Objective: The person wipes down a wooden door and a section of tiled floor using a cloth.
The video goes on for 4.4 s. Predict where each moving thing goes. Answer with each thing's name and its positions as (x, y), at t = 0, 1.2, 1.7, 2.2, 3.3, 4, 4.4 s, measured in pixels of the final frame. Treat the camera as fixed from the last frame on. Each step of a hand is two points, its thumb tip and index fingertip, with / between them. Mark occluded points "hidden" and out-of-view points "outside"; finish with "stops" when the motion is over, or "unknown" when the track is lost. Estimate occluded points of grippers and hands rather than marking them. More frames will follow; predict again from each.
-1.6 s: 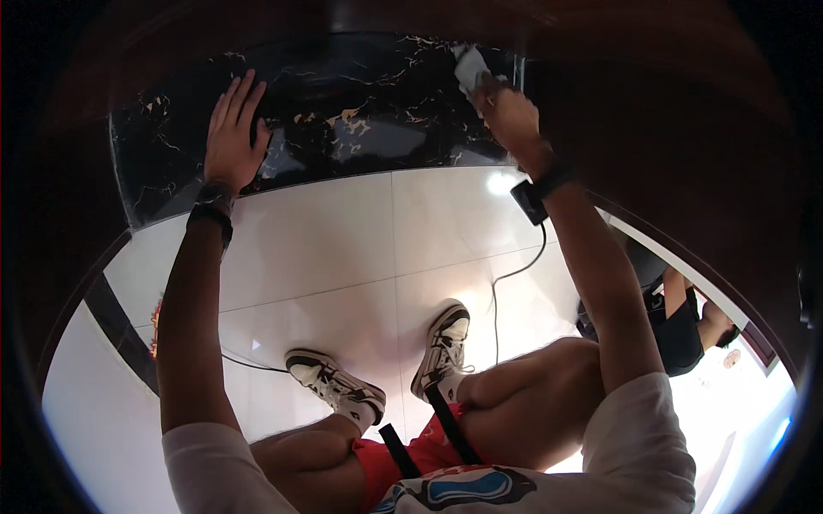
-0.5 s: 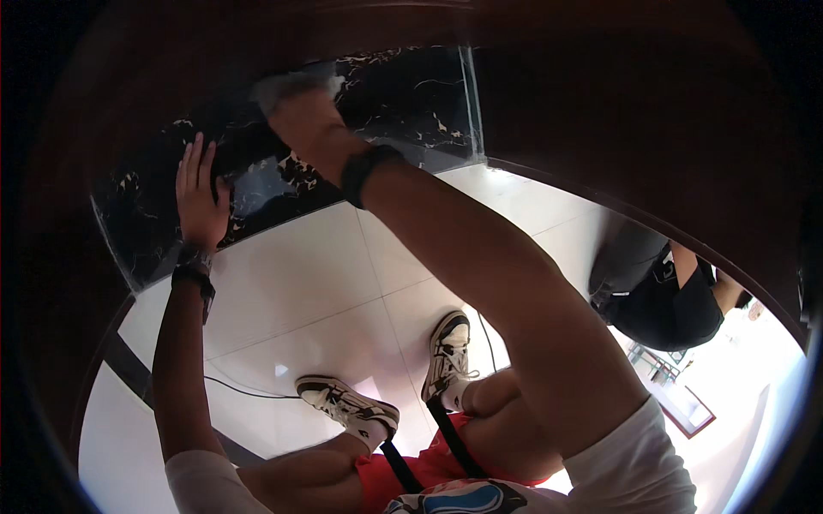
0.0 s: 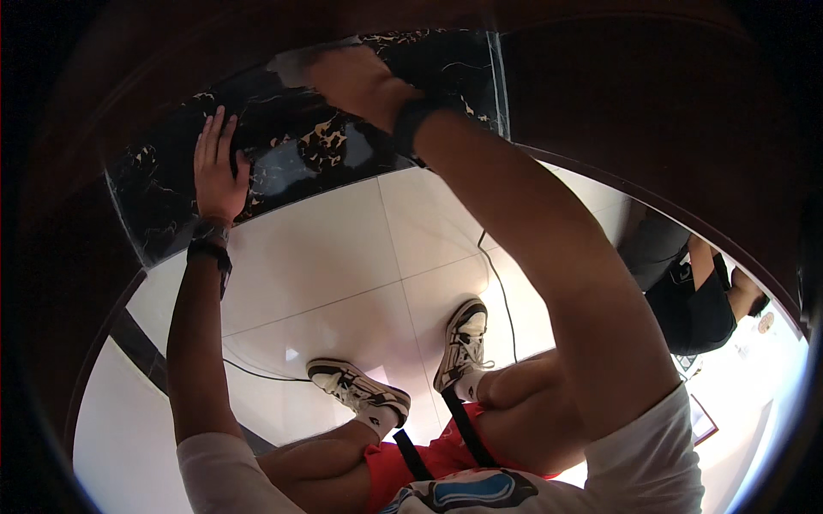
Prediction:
gray cleaning cloth: (304, 64) (443, 189) (470, 122) (481, 124) (473, 63) (476, 45) (382, 185)
right hand: (325, 79)/(312, 75) (449, 219)/(442, 195) (480, 142)/(475, 121) (476, 139)/(485, 127) (475, 83)/(482, 73) (472, 69)/(475, 64) (393, 203)/(384, 181)

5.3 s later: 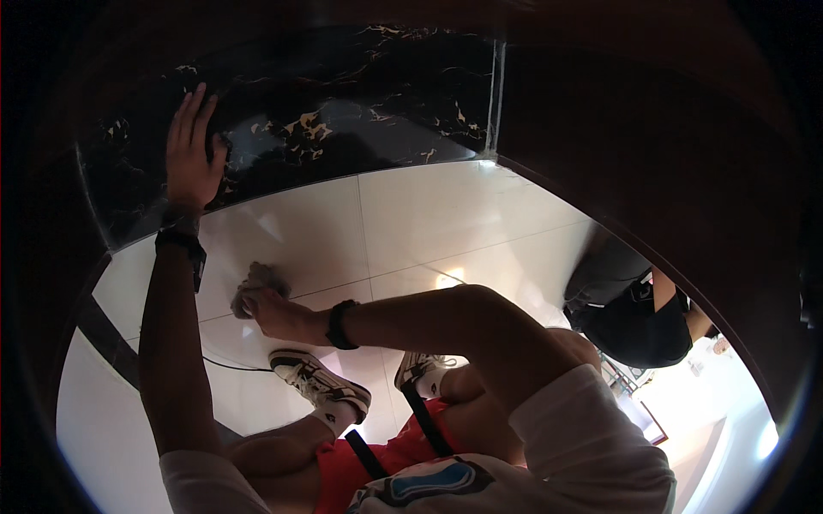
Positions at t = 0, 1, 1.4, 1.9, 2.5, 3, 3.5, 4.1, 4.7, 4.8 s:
gray cleaning cloth: (259, 288) (425, 81) (429, 82) (427, 79) (425, 87) (310, 173) (143, 218) (132, 178) (287, 86) (345, 70)
left hand: (213, 132)/(216, 92) (212, 129)/(216, 92) (215, 129)/(218, 94) (225, 145)/(226, 107) (269, 407)/(271, 394) (225, 360)/(210, 332) (216, 350)/(196, 324) (207, 348)/(199, 317) (244, 301)/(244, 273) (244, 284)/(246, 252)
right hand: (284, 310)/(273, 300) (434, 100)/(444, 78) (432, 99)/(445, 77) (431, 100)/(444, 67) (424, 95)/(431, 75) (325, 177)/(308, 154) (151, 210)/(136, 197) (144, 174)/(131, 164) (302, 97)/(297, 70) (354, 88)/(351, 60)

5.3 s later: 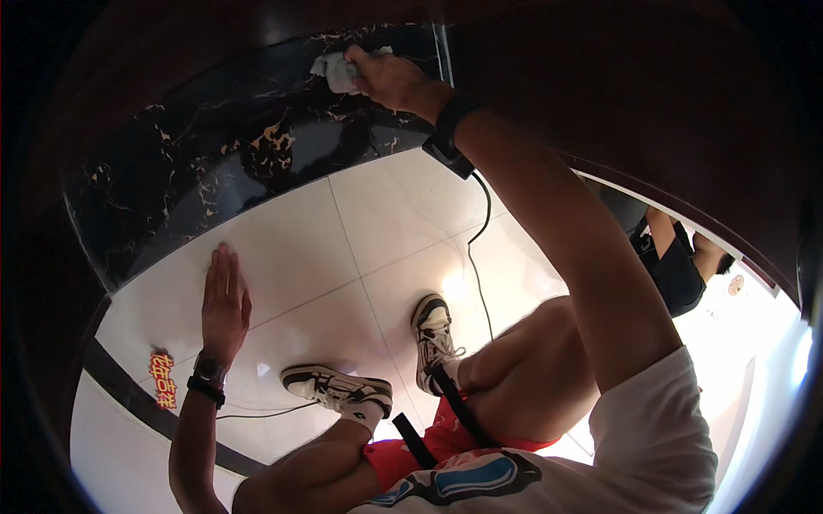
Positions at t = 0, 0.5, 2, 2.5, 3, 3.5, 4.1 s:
gray cleaning cloth: (341, 72) (343, 70) (518, 482) hidden hidden hidden hidden
left hand: (242, 288)/(234, 251) (242, 293)/(236, 255) outside unknown
right hand: (353, 80)/(350, 59) (353, 82)/(351, 58) (525, 487)/(517, 484) unknown

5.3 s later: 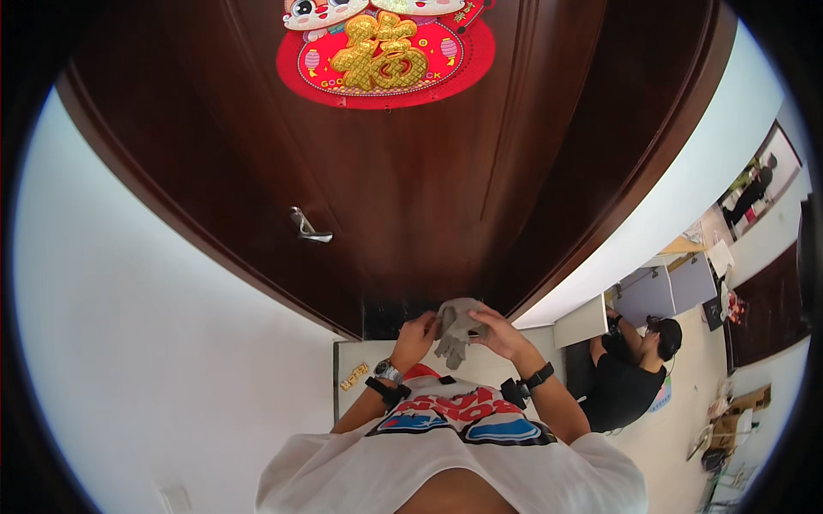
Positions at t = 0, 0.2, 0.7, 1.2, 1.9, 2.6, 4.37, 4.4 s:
gray cleaning cloth: (458, 328) (453, 296) (553, 149) (483, 147) (510, 138) (521, 151) (305, 175) (306, 175)
left hand: (438, 319)/(438, 315) (415, 282)/(416, 278) (337, 231)/(336, 222) (351, 215)/(344, 220) (354, 215)/(346, 222) (355, 228)/(347, 231) (340, 208)/(338, 205) (340, 211)/(337, 210)
right hand: (474, 309)/(464, 305) (475, 283)/(469, 280) (558, 141)/(569, 135) (474, 161)/(472, 147) (496, 147)/(503, 136) (515, 161)/(519, 151) (300, 190)/(289, 183) (305, 190)/(295, 182)

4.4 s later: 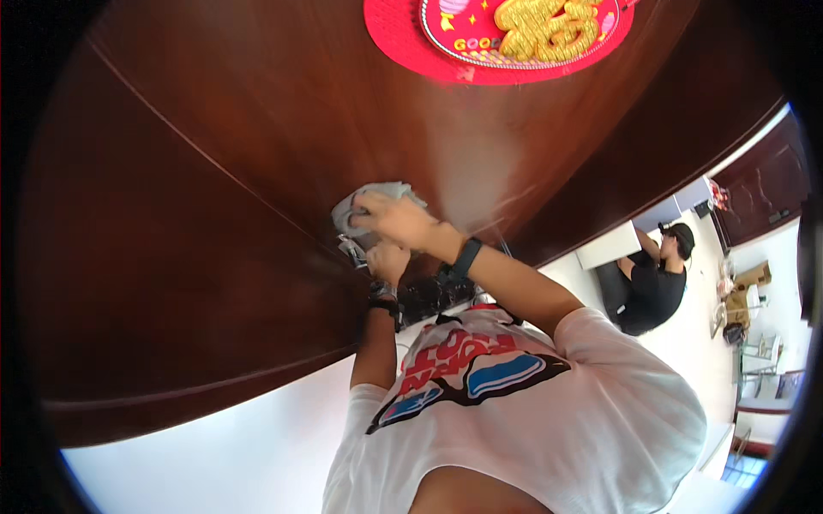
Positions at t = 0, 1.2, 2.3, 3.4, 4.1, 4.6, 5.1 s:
gray cleaning cloth: (372, 207) (621, 98) (479, 177) (517, 162) (596, 119) (559, 164) (552, 188)
left hand: (410, 232)/(403, 231) (403, 243)/(395, 247) (421, 247)/(414, 256) (401, 242)/(392, 245) (406, 237)/(396, 243) (402, 229)/(395, 237) (405, 229)/(399, 239)
right hand: (378, 229)/(358, 224) (621, 105)/(628, 93) (475, 197)/(463, 185) (525, 184)/(514, 171) (602, 131)/(601, 119) (562, 173)/(556, 164) (551, 186)/(550, 181)

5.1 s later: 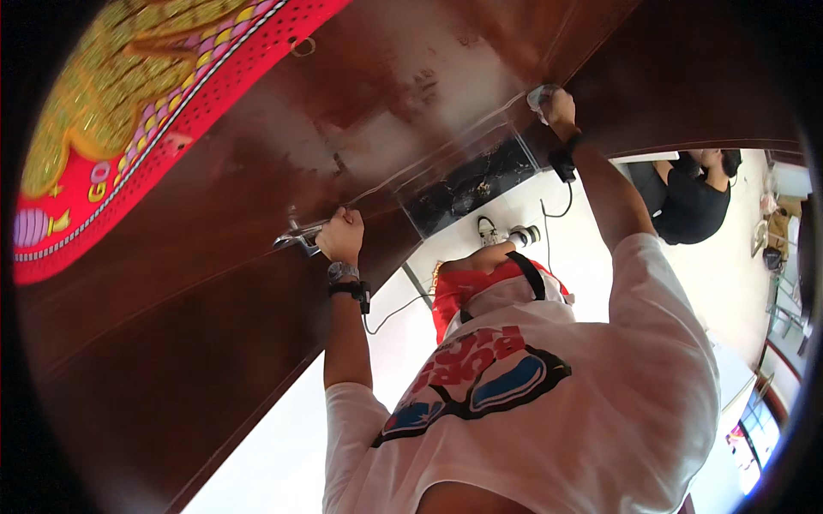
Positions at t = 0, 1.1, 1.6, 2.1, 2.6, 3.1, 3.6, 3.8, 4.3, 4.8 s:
gray cleaning cloth: (543, 100) (296, 253) (351, 211) (397, 172) (549, 98) (361, 200) (353, 220) (335, 229) (419, 151) (549, 93)
left hand: (347, 210)/(346, 221) (354, 271)/(339, 255) (406, 309)/(398, 296) (356, 258)/(340, 239) (355, 235)/(345, 228) (353, 243)/(349, 238) (361, 236)/(358, 230) (350, 243)/(347, 239) (354, 238)/(349, 239) (359, 228)/(354, 229)
right hand: (541, 99)/(539, 91) (314, 258)/(290, 252) (362, 227)/(345, 221) (421, 172)/(395, 147) (552, 92)/(555, 74) (365, 204)/(355, 180) (360, 227)/(350, 219) (348, 231)/(344, 227) (428, 150)/(419, 137) (557, 84)/(560, 74)

